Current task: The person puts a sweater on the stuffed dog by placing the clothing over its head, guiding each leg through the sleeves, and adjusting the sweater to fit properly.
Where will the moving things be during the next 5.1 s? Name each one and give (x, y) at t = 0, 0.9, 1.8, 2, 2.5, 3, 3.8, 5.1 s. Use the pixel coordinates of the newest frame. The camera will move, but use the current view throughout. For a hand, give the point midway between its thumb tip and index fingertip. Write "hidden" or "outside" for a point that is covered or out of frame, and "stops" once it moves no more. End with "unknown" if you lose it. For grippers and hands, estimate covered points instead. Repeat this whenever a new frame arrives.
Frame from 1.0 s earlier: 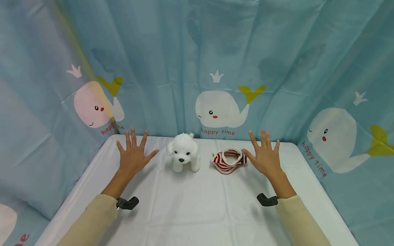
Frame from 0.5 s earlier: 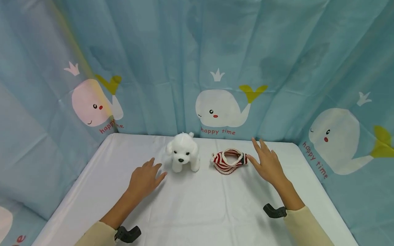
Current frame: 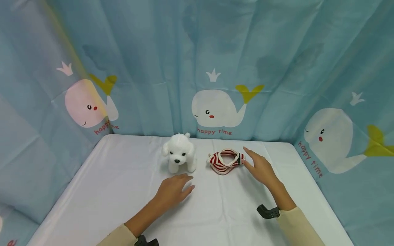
red and white striped sweater: (225, 161) (225, 162) (222, 162) (218, 161) (204, 157) (183, 146) stops
left hand: (189, 184) (207, 161) (208, 163) (202, 163) (182, 159) (161, 146) (153, 141) (160, 143)
right hand: (241, 155) (233, 159) (232, 158) (231, 158) (217, 154) (195, 141) (187, 136) (191, 148)

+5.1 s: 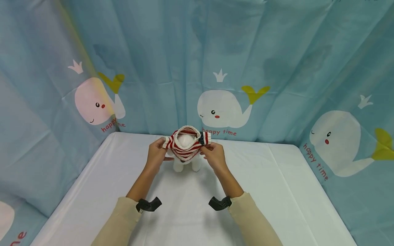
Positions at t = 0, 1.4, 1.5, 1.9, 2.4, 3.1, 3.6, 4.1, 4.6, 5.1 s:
red and white striped sweater: (186, 145) (185, 148) (184, 150) (186, 155) (185, 155) (186, 158) (186, 160) (187, 163) (187, 165) (186, 161)
left hand: (167, 142) (168, 155) (168, 155) (171, 161) (163, 160) (175, 141) (175, 146) (173, 150) (172, 153) (167, 153)
right hand: (196, 147) (184, 161) (183, 166) (184, 172) (186, 166) (190, 144) (192, 146) (193, 151) (194, 153) (194, 137)

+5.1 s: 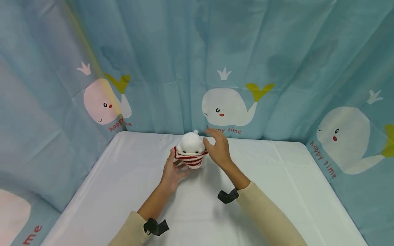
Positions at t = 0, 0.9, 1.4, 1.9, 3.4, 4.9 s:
white stuffed dog: (191, 148) (192, 149) (191, 150) (191, 150) (198, 154) (212, 176)
red and white striped sweater: (191, 159) (191, 162) (190, 163) (191, 164) (198, 160) (210, 159)
left hand: (172, 152) (193, 173) (189, 171) (173, 154) (187, 148) (193, 166)
right hand: (199, 136) (186, 139) (187, 139) (202, 148) (201, 148) (211, 157)

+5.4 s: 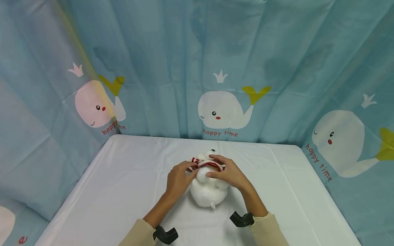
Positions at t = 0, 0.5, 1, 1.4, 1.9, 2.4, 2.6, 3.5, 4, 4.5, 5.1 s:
red and white striped sweater: (207, 164) (206, 163) (201, 164) (202, 165) (203, 166) (202, 167) (202, 167) (198, 168) (197, 169) (196, 171) (196, 173)
left hand: (194, 169) (191, 165) (191, 171) (194, 177) (194, 180) (190, 173) (181, 159) (184, 166) (184, 168) (185, 170) (188, 171)
right hand: (204, 166) (201, 163) (199, 162) (202, 162) (201, 170) (200, 171) (199, 171) (199, 168) (196, 170) stops

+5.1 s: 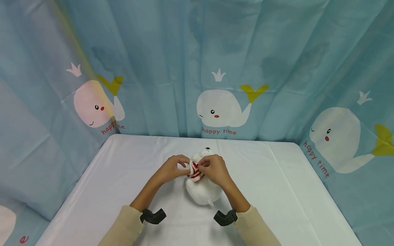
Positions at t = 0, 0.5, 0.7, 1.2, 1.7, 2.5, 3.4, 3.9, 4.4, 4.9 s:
red and white striped sweater: (196, 171) (198, 171) (200, 172) (201, 172) (204, 171) (206, 167) (206, 167) (209, 169) (211, 169) (208, 167)
left hand: (188, 170) (185, 168) (186, 167) (188, 173) (186, 172) (200, 173) (205, 170) stops
right hand: (194, 168) (201, 172) (204, 173) (203, 170) (208, 169) (209, 173) (214, 171) (211, 175) (213, 172) (209, 168)

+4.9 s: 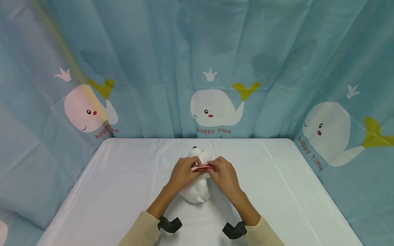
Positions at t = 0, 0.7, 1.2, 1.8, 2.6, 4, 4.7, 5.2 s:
red and white striped sweater: (203, 167) (199, 170) (202, 170) (202, 171) (203, 172) (207, 170) (195, 163) (197, 171)
left hand: (199, 171) (197, 171) (195, 173) (195, 174) (198, 172) (193, 166) (189, 162) (199, 162)
right hand: (204, 168) (192, 176) (215, 165) (206, 169) (204, 172) (198, 166) (186, 178) (204, 172)

